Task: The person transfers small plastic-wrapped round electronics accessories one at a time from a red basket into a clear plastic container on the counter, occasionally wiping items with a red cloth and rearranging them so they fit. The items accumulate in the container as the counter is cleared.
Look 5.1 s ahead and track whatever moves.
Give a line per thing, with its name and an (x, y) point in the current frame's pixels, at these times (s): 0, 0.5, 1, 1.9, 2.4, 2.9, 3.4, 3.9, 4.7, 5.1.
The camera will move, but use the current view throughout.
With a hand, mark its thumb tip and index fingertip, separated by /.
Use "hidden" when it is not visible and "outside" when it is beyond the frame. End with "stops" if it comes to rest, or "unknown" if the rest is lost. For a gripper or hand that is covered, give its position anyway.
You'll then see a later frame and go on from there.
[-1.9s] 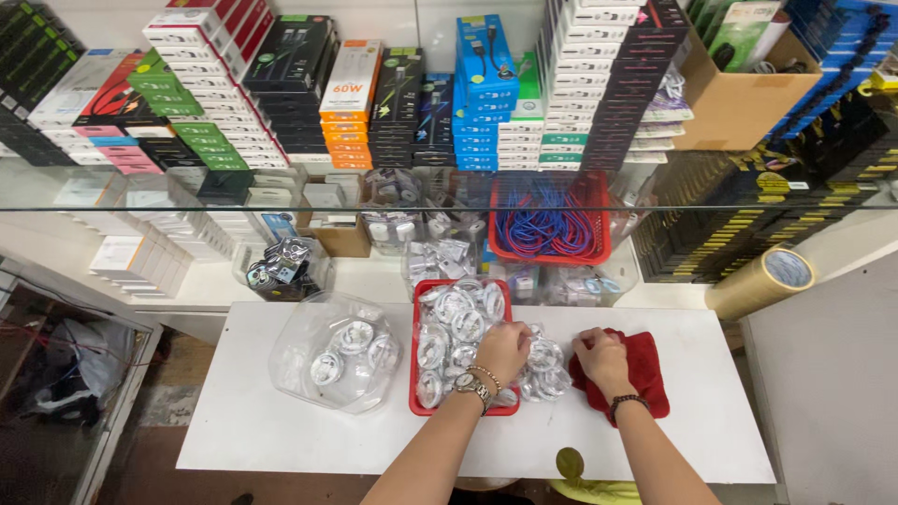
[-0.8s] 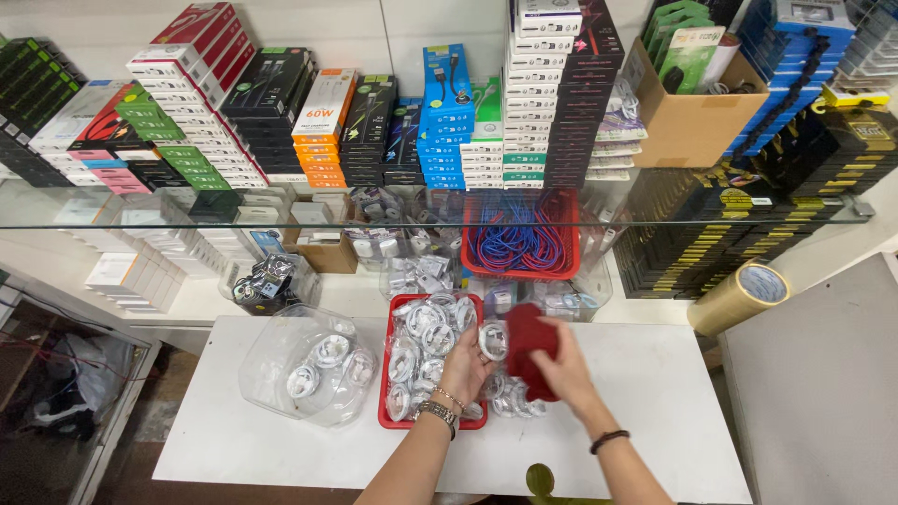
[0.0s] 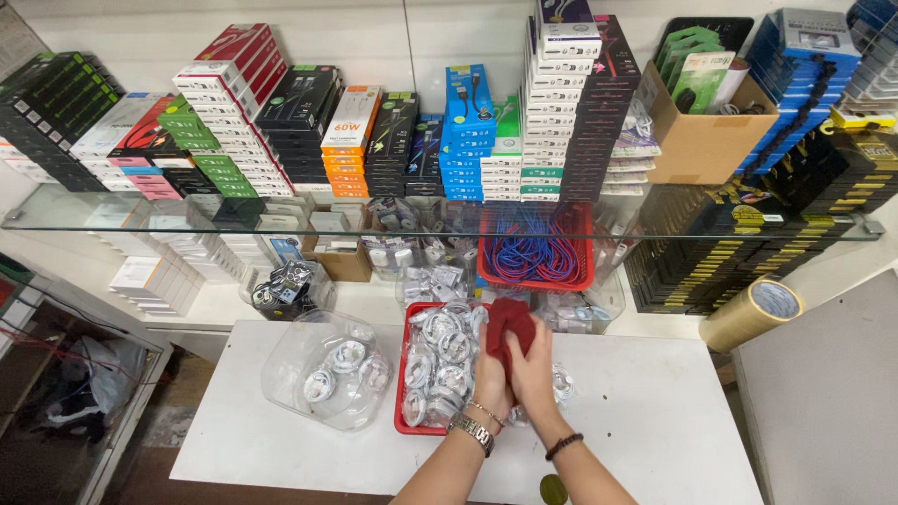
red cloth: (508, 334) (557, 344) (623, 402) (623, 402) (623, 402) (623, 402) (623, 402) (522, 349) (538, 307) (506, 312)
wrapped white coiled cable: (518, 347) (535, 371) (468, 339) hidden hidden hidden hidden hidden hidden hidden
wrapped white coiled cable: hidden hidden hidden hidden hidden (565, 386) (525, 366) (520, 343) (512, 301) (503, 317)
left hand: (483, 327)/(509, 322) (520, 339)/(546, 336) (467, 330)/(466, 304) (312, 354)/(311, 346) (412, 328)/(413, 322) (509, 371)/(502, 365) (525, 355)/(529, 348) (503, 336)/(519, 327) (513, 300)/(504, 280) (502, 315)/(513, 309)
right hand: (509, 331)/(526, 311) (562, 338)/(580, 323) (511, 318)/(512, 302) (357, 408)/(346, 403) (461, 322)/(462, 324) (559, 399)/(573, 380) (547, 375)/(551, 361) (529, 353)/(541, 324) (530, 291)/(522, 286) (506, 308)/(526, 287)

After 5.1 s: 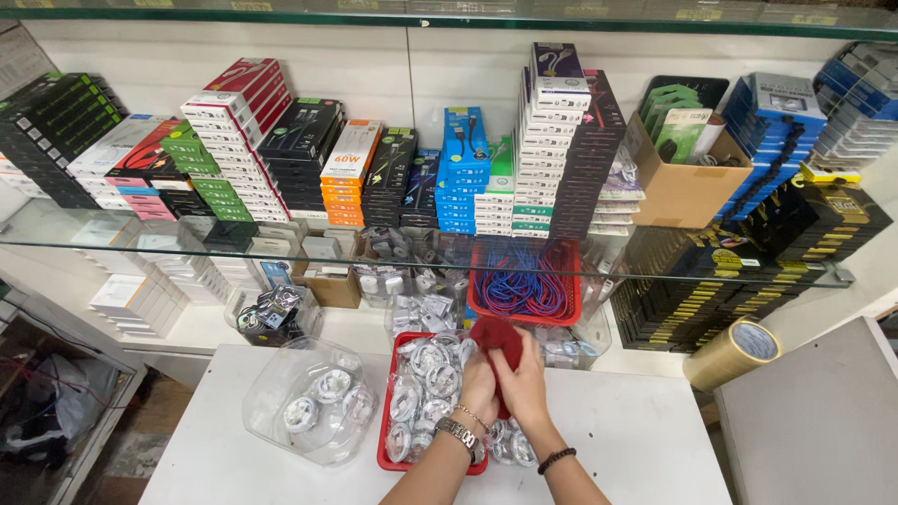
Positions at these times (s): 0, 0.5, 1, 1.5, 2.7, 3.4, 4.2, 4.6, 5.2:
red cloth: (497, 345) (578, 406) (572, 411) (572, 411) (572, 411) (591, 371) (566, 367) (576, 427) (576, 427)
wrapped white coiled cable: (492, 349) (482, 367) (333, 341) hidden hidden hidden hidden hidden hidden
wrapped white coiled cable: hidden hidden hidden hidden (519, 397) (543, 401) (545, 389) (452, 347) hidden
left hand: (491, 346)/(502, 341) (479, 363)/(485, 348) (352, 339)/(346, 328) (353, 378)/(338, 366) (527, 403)/(534, 398) (538, 395)/(549, 394) (533, 393)/(533, 378) (452, 351)/(448, 336) (346, 405)/(344, 396)
right hand: (496, 341)/(516, 320) (563, 396)/(594, 373) (373, 332)/(369, 315) (401, 363)/(395, 355) (551, 399)/(557, 377) (580, 356)/(591, 349) (563, 354)/(579, 349) (501, 347)/(507, 323) (399, 344)/(391, 338)

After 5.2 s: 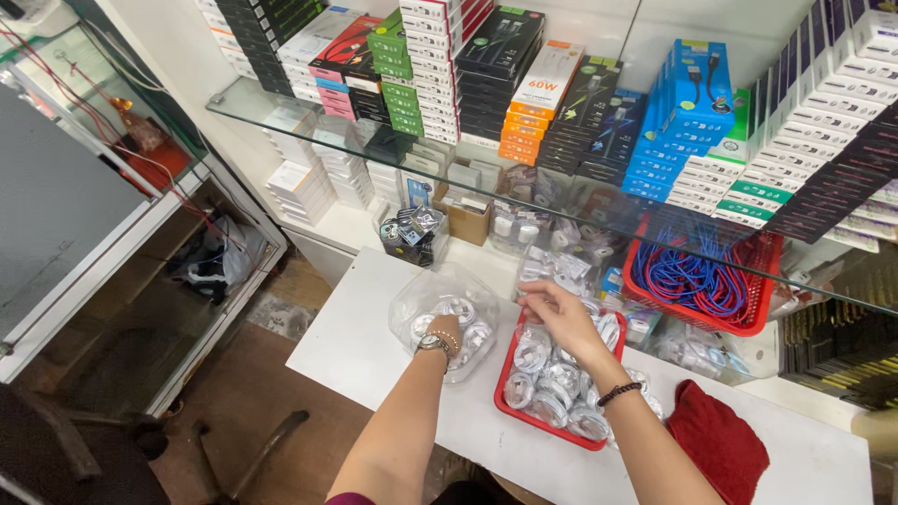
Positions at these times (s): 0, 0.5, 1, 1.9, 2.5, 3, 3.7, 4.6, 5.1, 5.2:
red cloth: (716, 443) (716, 443) (716, 443) (711, 384) (721, 381) (726, 383) (710, 445) stops
wrapped white coiled cable: hidden hidden (638, 379) (653, 380) (650, 355) (659, 368) hidden hidden hidden hidden
left hand: (456, 337)/(454, 328) (573, 311)/(555, 313) (618, 369)/(608, 348) (645, 365)/(659, 372) (658, 366)/(656, 365) (659, 369)/(664, 362) (450, 324)/(444, 319) (593, 363)/(575, 374) (627, 385)/(624, 370) (619, 384)/(618, 372)
right hand: (530, 298)/(521, 289) (659, 355)/(666, 352) (643, 387)/(647, 382) (708, 373)/(731, 361) (714, 363)/(724, 352) (718, 381)/(745, 367) (535, 304)/(533, 294) (610, 380)/(623, 374) (645, 390)/(634, 388) (653, 391)/(648, 386)

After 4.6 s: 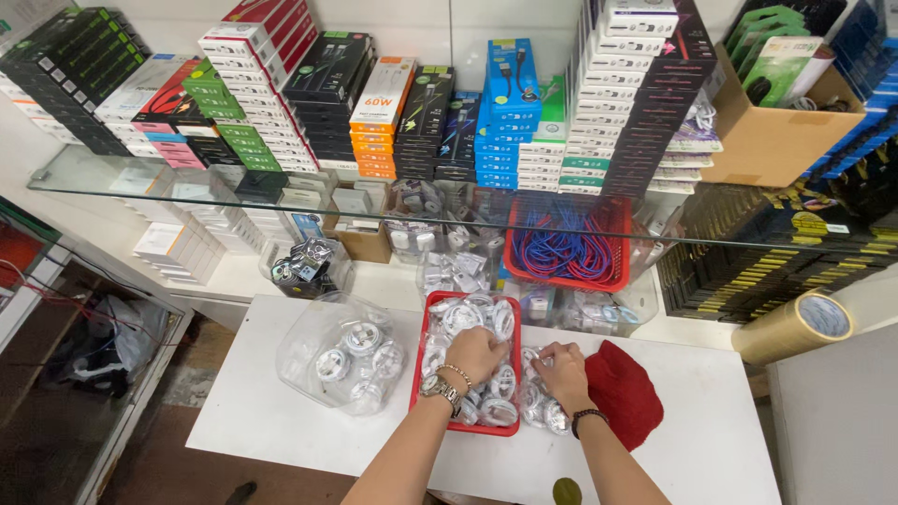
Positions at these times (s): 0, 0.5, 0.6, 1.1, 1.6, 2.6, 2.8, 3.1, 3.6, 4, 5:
red cloth: (623, 394) (623, 394) (623, 394) (623, 394) (597, 394) (600, 324) (550, 340) (615, 356) (601, 384) stops
wrapped white coiled cable: (539, 362) (533, 357) (529, 359) (492, 335) (507, 338) (541, 340) (540, 337) (539, 332) (404, 305) hidden hidden
left hand: (507, 347)/(496, 362) (543, 357)/(539, 345) (537, 358)/(535, 348) (498, 336)/(499, 326) (515, 337)/(518, 331) (530, 332)/(542, 329) (544, 347)/(547, 333) (545, 339)/(548, 324) (400, 308)/(384, 287) (337, 333)/(329, 323) (500, 339)/(505, 334)
right hand: (529, 358)/(539, 348) (558, 357)/(550, 359) (566, 356)/(563, 353) (532, 376)/(539, 366) (604, 388)/(614, 365) (586, 310)/(592, 300) (558, 325)/(565, 309) (600, 342)/(636, 331) (407, 300)/(402, 283) (379, 376)/(366, 378) (518, 374)/(524, 352)

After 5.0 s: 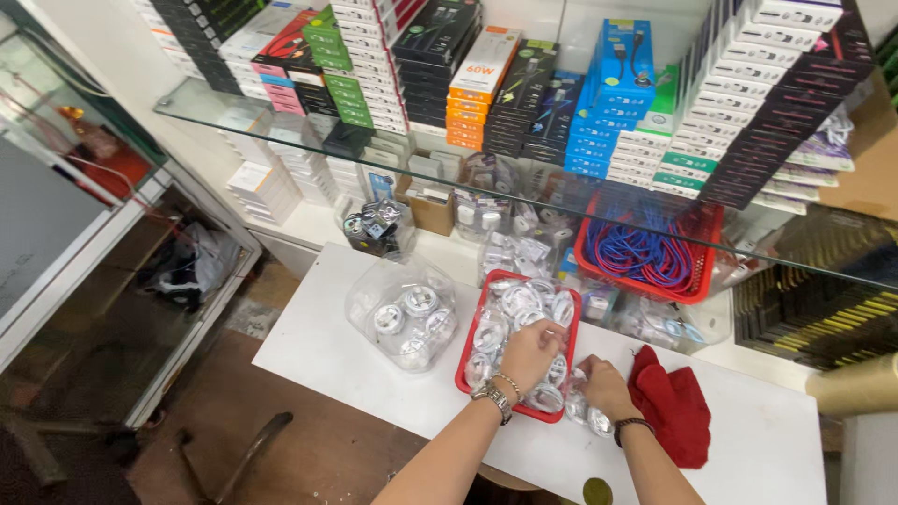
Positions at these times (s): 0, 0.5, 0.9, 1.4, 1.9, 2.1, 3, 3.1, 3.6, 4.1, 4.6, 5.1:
red cloth: (671, 407) (671, 407) (653, 396) (651, 322) (634, 328) (643, 326) (683, 419) (683, 419) (683, 419) (683, 419) (683, 419) (688, 427)
wrapped white coiled cable: (578, 379) (588, 331) (575, 329) (596, 335) (605, 332) (607, 331) (503, 281) (477, 275) (434, 331) hidden hidden hidden
left hand: (557, 337)/(563, 334) (591, 328)/(596, 317) (574, 323)/(584, 311) (592, 332)/(603, 328) (615, 332)/(612, 318) (615, 325)/(611, 312) (492, 271)/(491, 261) (450, 264)/(448, 266) (432, 277)/(431, 310) (441, 310)/(441, 327) (484, 275)/(478, 288) (539, 347)/(534, 325)
right hand: (566, 377)/(576, 356) (616, 325)/(612, 316) (642, 392)/(663, 372) (646, 306)/(658, 299) (648, 303)/(622, 297) (631, 308)/(616, 298) (512, 277)/(510, 257) (487, 271)/(495, 255) (441, 324)/(427, 319) (459, 358)/(449, 347) (518, 291)/(509, 289) (643, 412)/(685, 391)

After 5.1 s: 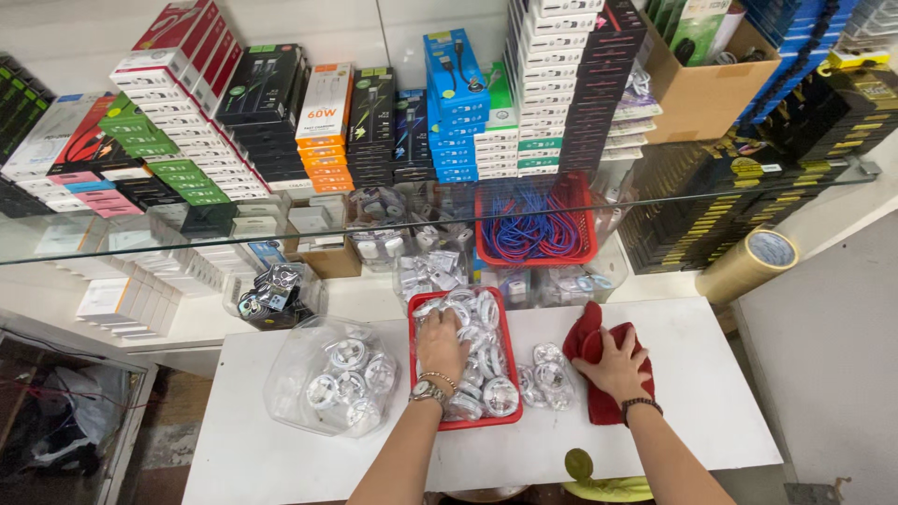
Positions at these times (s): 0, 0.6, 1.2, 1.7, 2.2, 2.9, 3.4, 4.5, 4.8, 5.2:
red cloth: (606, 359) (532, 320) (567, 303) (598, 306) (596, 373) (610, 368) stops
wrapped white coiled cable: hidden hidden (539, 315) (543, 315) (528, 320) (362, 347) hidden hidden hidden hidden
wrapped white coiled cable: hidden hidden hidden hidden hidden hidden hidden hidden (547, 376) (533, 344)
left hand: (468, 343)/(456, 325) (534, 322)/(535, 315) (537, 322)/(536, 315) (555, 321)/(552, 321) (534, 328)/(526, 320) (338, 311)/(331, 315) (351, 326)/(366, 359) (439, 279)/(446, 297) (535, 335)/(531, 338) (538, 346)/(536, 341)
right hand: (575, 360)/(599, 326) (534, 317)/(545, 292) (566, 285)/(573, 273) (579, 291)/(589, 279) (574, 341)/(600, 315) (365, 343)/(364, 317) (359, 392)/(348, 387) (463, 314)/(457, 327) (543, 366)/(559, 362) (556, 337)/(554, 338)

